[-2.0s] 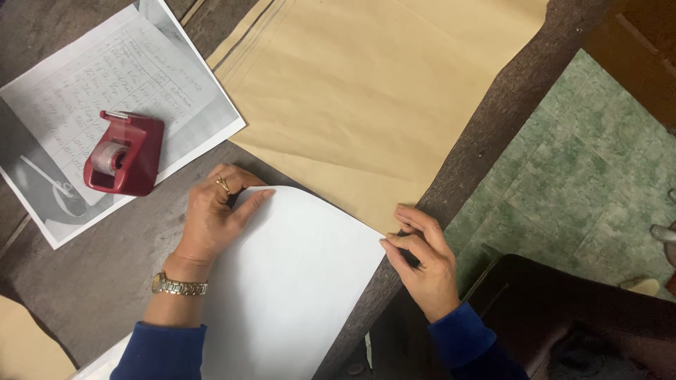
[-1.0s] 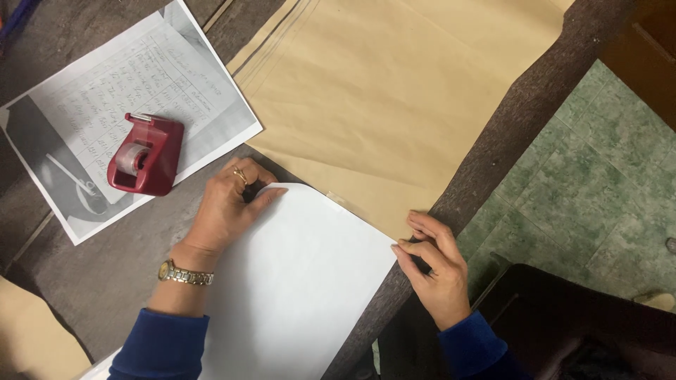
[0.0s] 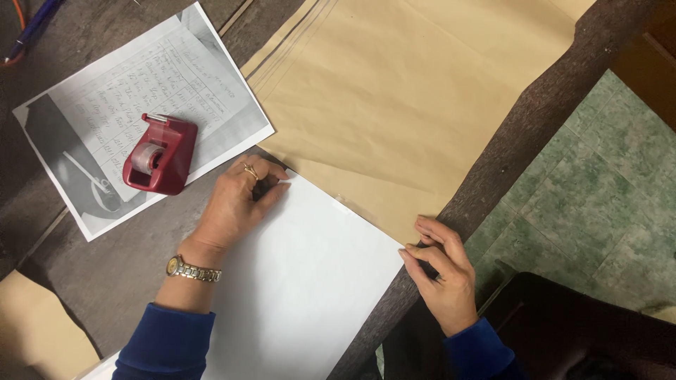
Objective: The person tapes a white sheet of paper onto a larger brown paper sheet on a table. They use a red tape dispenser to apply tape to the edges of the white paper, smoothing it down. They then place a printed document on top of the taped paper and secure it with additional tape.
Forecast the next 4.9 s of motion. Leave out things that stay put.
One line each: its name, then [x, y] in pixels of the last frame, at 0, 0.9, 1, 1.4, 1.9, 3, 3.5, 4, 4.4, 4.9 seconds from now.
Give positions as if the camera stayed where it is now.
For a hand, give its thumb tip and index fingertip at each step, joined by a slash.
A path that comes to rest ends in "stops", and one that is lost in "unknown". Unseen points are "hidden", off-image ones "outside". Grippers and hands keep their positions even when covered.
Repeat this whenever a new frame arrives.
left hand: [283, 184]/[284, 180] [277, 177]/[282, 173] [281, 177]/[289, 165] [300, 194]/[318, 179] [328, 219]/[310, 197] [369, 277]/[385, 219] [361, 288]/[381, 222] [390, 288]/[387, 224] [407, 286]/[411, 234] [397, 270]/[409, 236]
right hand: [403, 253]/[405, 252] [403, 252]/[405, 250] [402, 252]/[405, 250] [402, 253]/[405, 251] [403, 252]/[405, 251] [403, 253]/[405, 251] [431, 241]/[415, 237] [433, 250]/[411, 246] [423, 198]/[391, 193] [324, 200]/[284, 184]

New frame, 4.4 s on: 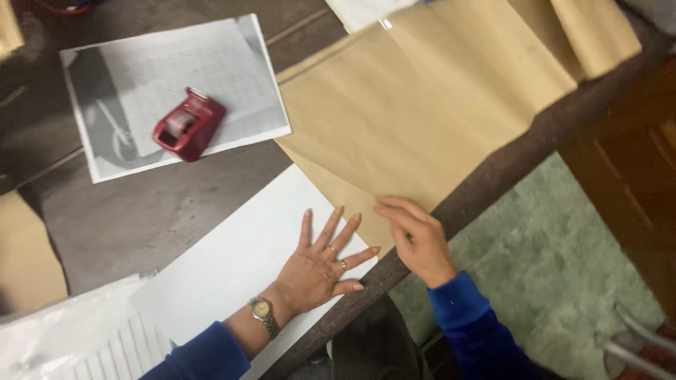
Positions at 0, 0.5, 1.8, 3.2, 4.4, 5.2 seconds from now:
white paper sheet: [251, 277] [251, 277] [251, 277] [216, 289] [208, 312] [208, 312]
red tape dispenser: [190, 126] [190, 126] [190, 126] [190, 126] [190, 126] [174, 166]
large brown paper sheet: [438, 100] [438, 100] [438, 100] [427, 119] [389, 138] [389, 138]
left hand: [366, 289]/[378, 246] [361, 272]/[377, 246] [301, 344]/[291, 359] [160, 360]/[152, 376] [363, 236]/[311, 251] [360, 234]/[308, 250]
right hand: [394, 217]/[371, 207] [313, 202]/[284, 180] [312, 43]/[303, 34] [441, 48]/[443, 41] [318, 214]/[281, 200] [204, 179]/[151, 161]

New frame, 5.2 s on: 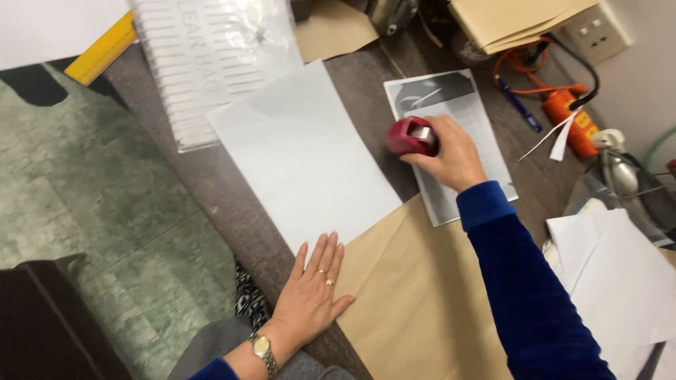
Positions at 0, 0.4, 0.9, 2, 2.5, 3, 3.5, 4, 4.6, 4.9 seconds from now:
red tape dispenser: [413, 137] [307, 182] [317, 184] [322, 183] [322, 183] [312, 183] stops
piece of clear tape: hidden hidden hidden [355, 184] [372, 213] [341, 247] [332, 284] [420, 243] [380, 239] [353, 248]
left hand: [354, 297]/[343, 245] [354, 299]/[342, 244] [318, 211]/[310, 158] [333, 205]/[327, 169] [354, 225]/[336, 174] [330, 253]/[325, 248] [320, 290]/[317, 285] [295, 276]/[292, 265] [307, 276]/[302, 257] [308, 275]/[304, 262]
right hand: [402, 158]/[416, 122] [306, 202]/[307, 168] [353, 163]/[349, 162] [363, 187]/[372, 189] [381, 213]/[384, 213] [367, 256]/[357, 236] [346, 286]/[345, 279] [427, 244]/[428, 239] [385, 235]/[386, 231] [356, 245]/[357, 239]

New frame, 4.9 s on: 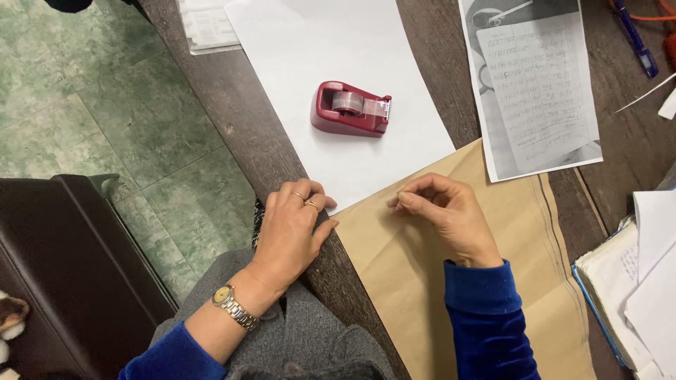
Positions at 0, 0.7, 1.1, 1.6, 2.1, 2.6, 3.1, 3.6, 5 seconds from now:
piece of clear tape: [391, 201] [368, 200] [357, 206] [353, 209] [351, 209] stops
left hand: [334, 224]/[331, 210] [335, 222]/[336, 211] [334, 225]/[337, 204] [333, 226]/[336, 207] [332, 226]/[335, 207] [332, 225]/[336, 213] [331, 226]/[335, 218] [340, 220]/[336, 218] [365, 263]/[364, 217]
right hand: [396, 197]/[398, 191] [374, 198]/[374, 193] [367, 204]/[368, 198] [364, 206]/[364, 201] [364, 207]/[364, 203] [364, 208]/[364, 204] [363, 209]/[365, 206] [363, 208]/[365, 204] [367, 193]/[363, 213]

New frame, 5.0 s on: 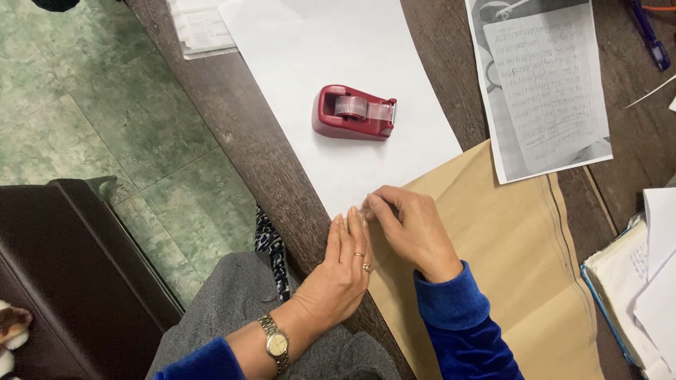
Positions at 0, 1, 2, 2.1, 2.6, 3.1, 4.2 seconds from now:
left hand: [369, 268]/[368, 220] [382, 269]/[375, 219] [379, 267]/[389, 216] [378, 270]/[387, 217] [366, 267]/[376, 205] [356, 144]/[359, 94] [367, 142]/[365, 81]
right hand: [370, 196]/[366, 216] [409, 176]/[395, 182] [447, 176]/[429, 178] [455, 172]/[438, 173] [424, 94]/[404, 102] [376, 106]/[379, 110] [454, 107]/[457, 113]

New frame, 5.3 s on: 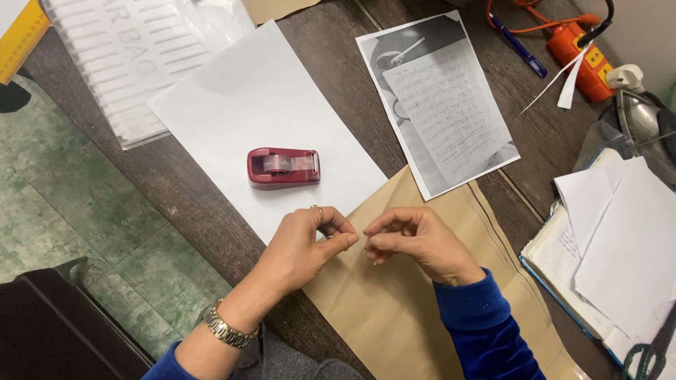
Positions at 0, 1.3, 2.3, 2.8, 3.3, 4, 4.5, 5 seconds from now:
piece of clear tape: [360, 236] [399, 206] [390, 202] [382, 200] [376, 197] stops
left hand: [354, 238]/[353, 236] [361, 254]/[368, 224] [359, 236]/[358, 222] [366, 232]/[358, 217] [354, 213]/[352, 222] [353, 209]/[350, 221] [352, 205]/[349, 222] [358, 207]/[348, 221]
right hand: [372, 243]/[366, 231] [406, 210]/[406, 210] [402, 206]/[398, 198] [389, 201]/[385, 191] [386, 200]/[382, 192] [384, 194]/[381, 183] [381, 190]/[382, 172] [382, 189]/[388, 175]

